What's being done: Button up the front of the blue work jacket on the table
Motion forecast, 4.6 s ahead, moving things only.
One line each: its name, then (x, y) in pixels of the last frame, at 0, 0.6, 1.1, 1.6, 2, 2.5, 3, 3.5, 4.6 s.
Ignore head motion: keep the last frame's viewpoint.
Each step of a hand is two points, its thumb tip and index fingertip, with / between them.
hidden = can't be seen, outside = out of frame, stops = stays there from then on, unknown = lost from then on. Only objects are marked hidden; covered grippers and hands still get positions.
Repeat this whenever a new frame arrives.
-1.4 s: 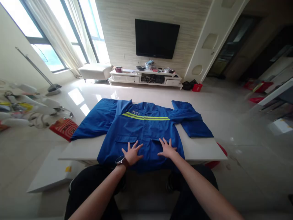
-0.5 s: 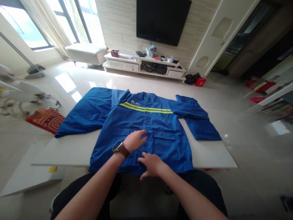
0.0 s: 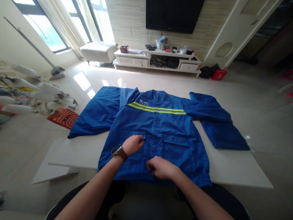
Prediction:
left hand: (144, 141)/(143, 143) (163, 150)/(165, 160) (162, 147)/(156, 152) (161, 148)/(156, 152) (160, 154)/(157, 156) (171, 181)/(173, 196) (155, 150)/(152, 152) (159, 154)/(155, 151) (156, 153)/(154, 150)
right hand: (154, 173)/(150, 172) (158, 144)/(160, 138) (158, 144)/(164, 149) (158, 142)/(161, 148) (159, 139)/(163, 146) (166, 138)/(172, 144) (159, 168)/(166, 172) (157, 149)/(157, 151) (159, 150)/(161, 153)

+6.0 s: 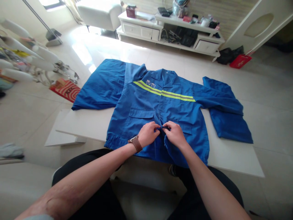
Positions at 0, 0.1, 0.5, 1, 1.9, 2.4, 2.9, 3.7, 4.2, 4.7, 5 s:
blue work jacket with yellow stripes: (160, 111) (160, 111) (161, 111) (160, 114) (161, 120) (160, 123) (160, 120) stops
left hand: (157, 130)/(161, 129) (157, 131)/(161, 129) (157, 136)/(157, 137) (153, 144)/(153, 129) (148, 154)/(154, 143) (154, 153)/(151, 151) (157, 133)/(156, 135) (158, 131)/(157, 128) (157, 127)/(158, 128) stops
right hand: (164, 128)/(162, 128) (164, 127)/(163, 127) (163, 134)/(161, 133) (161, 141)/(159, 142) (159, 156)/(157, 152) (160, 159)/(162, 164) (157, 135)/(158, 135) (165, 133)/(161, 132) (164, 132)/(161, 128) (166, 128)/(161, 127) (162, 128)/(160, 129)

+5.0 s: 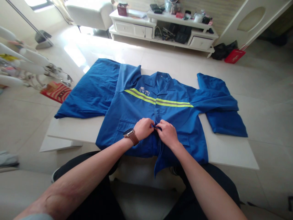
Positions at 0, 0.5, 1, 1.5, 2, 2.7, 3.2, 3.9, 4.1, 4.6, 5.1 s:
left hand: (152, 128)/(155, 127) (152, 127)/(155, 127) (152, 128)/(155, 128) (152, 127)/(154, 128) (151, 127)/(154, 126) (152, 127)/(154, 128) (151, 130)/(156, 129) (151, 130)/(152, 126) (151, 133)/(153, 125) (154, 139)/(156, 131) (154, 137)/(153, 135)
right hand: (156, 128)/(155, 128) (158, 127)/(155, 127) (157, 127)/(156, 127) (159, 127)/(155, 126) (156, 128)/(154, 128) (158, 126)/(157, 126) (161, 122)/(161, 125) (161, 125)/(160, 127) (163, 127)/(159, 124) (164, 129)/(159, 124) (163, 131)/(159, 128)

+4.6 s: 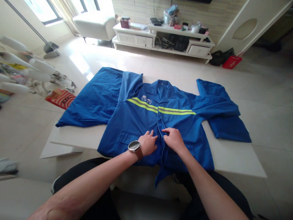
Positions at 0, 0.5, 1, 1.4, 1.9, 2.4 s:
left hand: (156, 145)/(158, 137) (156, 142)/(155, 141) (157, 142)/(156, 140) (157, 142)/(156, 140) (155, 143)/(154, 139) (156, 144)/(154, 143)
right hand: (166, 135)/(161, 130) (164, 137)/(161, 133) (165, 141)/(162, 138) (164, 141)/(161, 138) (164, 144)/(161, 142) (168, 138)/(161, 132)

